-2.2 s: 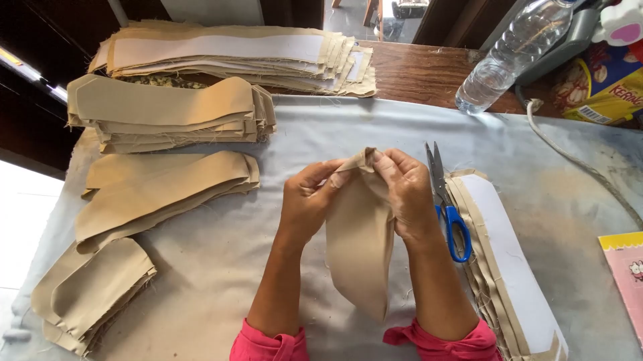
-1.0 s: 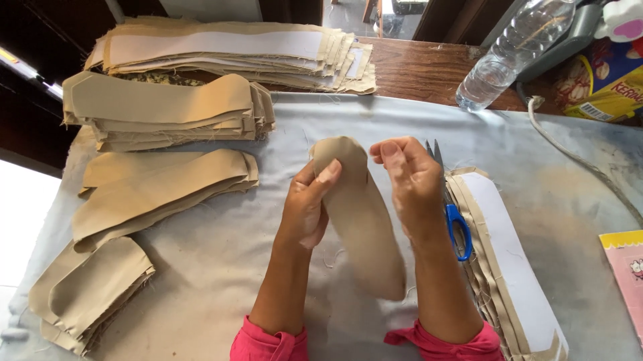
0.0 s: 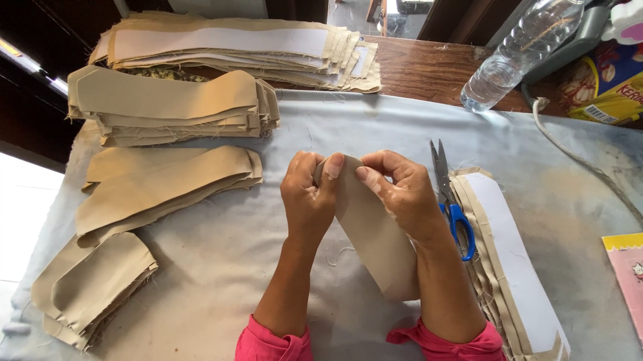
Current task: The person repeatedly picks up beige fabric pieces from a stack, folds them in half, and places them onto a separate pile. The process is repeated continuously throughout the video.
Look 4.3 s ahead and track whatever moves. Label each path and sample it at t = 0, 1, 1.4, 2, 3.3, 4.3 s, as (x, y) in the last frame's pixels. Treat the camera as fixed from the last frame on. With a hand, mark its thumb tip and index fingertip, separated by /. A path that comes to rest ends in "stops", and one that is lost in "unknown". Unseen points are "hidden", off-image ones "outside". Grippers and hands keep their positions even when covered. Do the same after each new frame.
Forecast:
beige fabric collar piece: (374, 229) (300, 183) (274, 182) (281, 160) (188, 155) (188, 155)
beige fabric collar piece: (511, 262) (511, 262) (511, 262) (511, 262) (511, 262) (532, 275)
left hand: (337, 156)/(330, 178) (254, 139)/(265, 139) (204, 150)/(215, 152) (228, 136)/(222, 135) (170, 183)/(114, 214) (332, 135)/(313, 106)
right hand: (359, 171)/(355, 170) (350, 204)/(349, 204) (353, 185)/(350, 180) (372, 171)/(365, 162) (382, 155)/(372, 140) (469, 193)/(486, 167)

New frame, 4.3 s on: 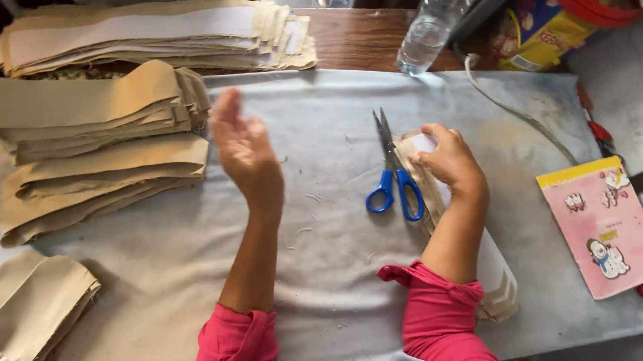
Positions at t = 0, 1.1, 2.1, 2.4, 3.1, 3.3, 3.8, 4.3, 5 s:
beige fabric collar piece: (472, 226) (316, 192) (317, 198) (311, 202) (290, 223) (287, 222) (292, 222) (289, 223) (305, 205)
left hand: (258, 121)/(230, 92) (257, 128)/(285, 126) (286, 137)/(287, 142) (287, 143)/(287, 143) (282, 140)/(286, 144) (279, 140)/(282, 142) (275, 137)/(281, 144) (272, 155)/(273, 155) (277, 157)/(270, 151)
right hand: (411, 159)/(424, 131) (341, 124)/(337, 106) (310, 127)/(308, 114) (300, 133)/(298, 124) (289, 148)/(280, 141) (288, 145)/(280, 136) (293, 135)/(282, 131) (291, 153)/(286, 154) (293, 147)/(297, 140)

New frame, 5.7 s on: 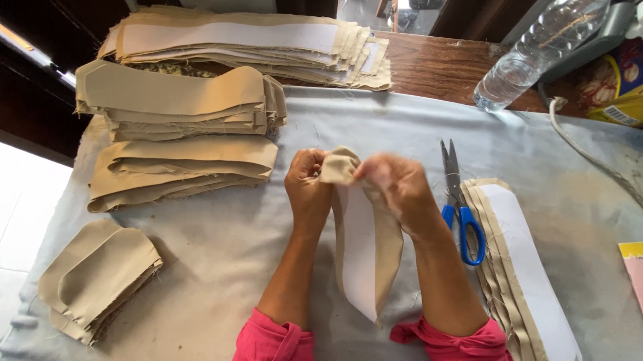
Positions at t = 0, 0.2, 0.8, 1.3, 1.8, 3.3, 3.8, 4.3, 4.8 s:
beige fabric collar piece: (365, 236) (362, 239) (379, 241) (375, 234) (346, 204) (374, 233) (373, 228) (365, 231) (371, 234)
left hand: (339, 158)/(334, 163) (339, 160)/(338, 166) (344, 166)/(343, 157) (323, 150)/(334, 152) (282, 149)/(339, 149) (353, 166)/(361, 169) (365, 184)/(365, 165) (349, 162)/(367, 168) (356, 162)/(340, 149)
right hand: (363, 162)/(356, 165) (351, 169)/(347, 167) (349, 175)/(350, 172) (350, 180)/(342, 174) (368, 184)/(353, 188) (377, 144)/(372, 156) (387, 139)/(383, 152) (376, 146)/(373, 150) (370, 157)/(362, 163)

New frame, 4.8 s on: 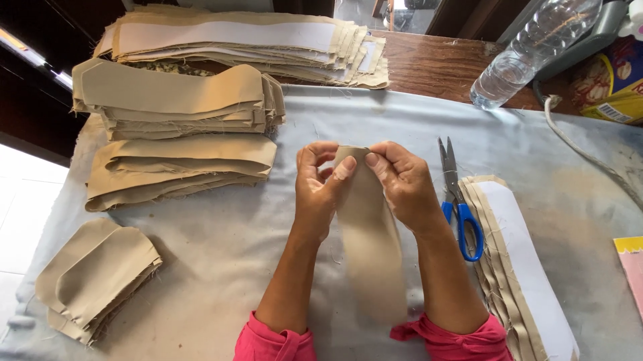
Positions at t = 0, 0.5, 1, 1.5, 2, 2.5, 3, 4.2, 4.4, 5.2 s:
beige fabric collar piece: (370, 233) (372, 236) (362, 237) (313, 199) (342, 186) (346, 151) (341, 163) (163, 163) stops
beige fabric collar piece: (520, 266) (520, 266) (520, 266) (520, 266) (520, 266) (520, 266) (520, 266) (530, 275) (533, 256) (366, 200)
left hand: (354, 161)/(338, 148) (338, 155)/(329, 177) (326, 153)/(326, 159) (226, 150)/(245, 161) (279, 140)/(276, 139) (264, 137)/(262, 133) (243, 158)/(242, 152) (336, 157)/(327, 137) (384, 182)/(385, 164) (348, 155)/(351, 156)
right hand: (368, 156)/(360, 163) (357, 165)/(355, 173) (343, 184)/(336, 186) (337, 192)/(335, 173) (379, 178)/(377, 181) (431, 141)/(429, 141) (435, 159)/(426, 155) (473, 197)/(489, 171) (474, 169)/(485, 144) (371, 160)/(373, 137)

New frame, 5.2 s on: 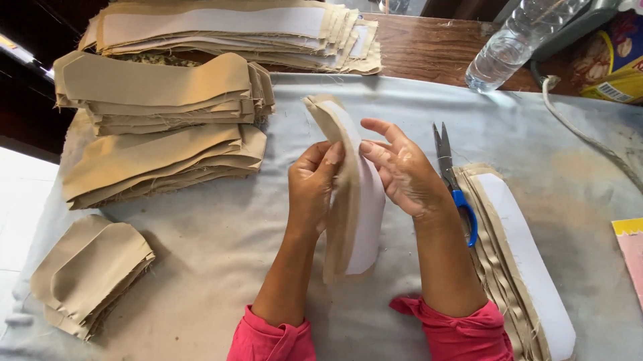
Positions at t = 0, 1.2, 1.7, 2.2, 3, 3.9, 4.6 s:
beige fabric collar piece: (354, 189) (347, 222) (344, 234) (343, 230) (350, 222) (341, 225) (352, 226)
left hand: (338, 144)/(342, 145) (352, 156)/(344, 145) (337, 146)/(337, 154) (334, 142)/(334, 152) (331, 161)/(324, 155) (316, 150)/(314, 143) (339, 150)/(331, 144)
right hand: (361, 147)/(363, 124) (358, 133)/(358, 126) (345, 153)/(340, 147) (348, 150)/(325, 153) (342, 153)/(347, 159) (329, 192)/(328, 186) (344, 160)/(346, 155)

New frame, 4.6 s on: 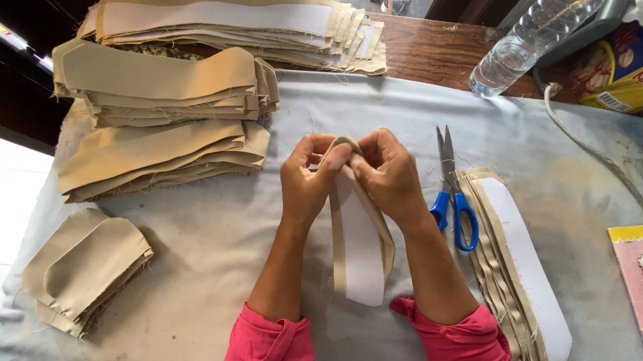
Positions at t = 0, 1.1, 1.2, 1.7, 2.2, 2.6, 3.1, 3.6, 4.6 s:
beige fabric collar piece: (360, 226) (369, 213) (360, 181) (329, 174) (357, 205) (365, 219) (365, 219) (377, 220) (357, 210)
left hand: (347, 148)/(338, 142) (247, 139)/(326, 156) (259, 126)/(320, 117) (322, 145)/(293, 96) (340, 156)/(356, 126) (356, 149)/(363, 154) (357, 157)/(358, 146) (363, 168)/(367, 159) (360, 163)/(360, 154)
right hand: (350, 159)/(353, 154) (362, 174)/(349, 166) (376, 147)/(355, 147) (345, 169)/(333, 147) (376, 144)/(369, 136) (389, 136)/(382, 139) (368, 140)/(363, 155) (387, 125)/(389, 158) (370, 134)/(368, 139)

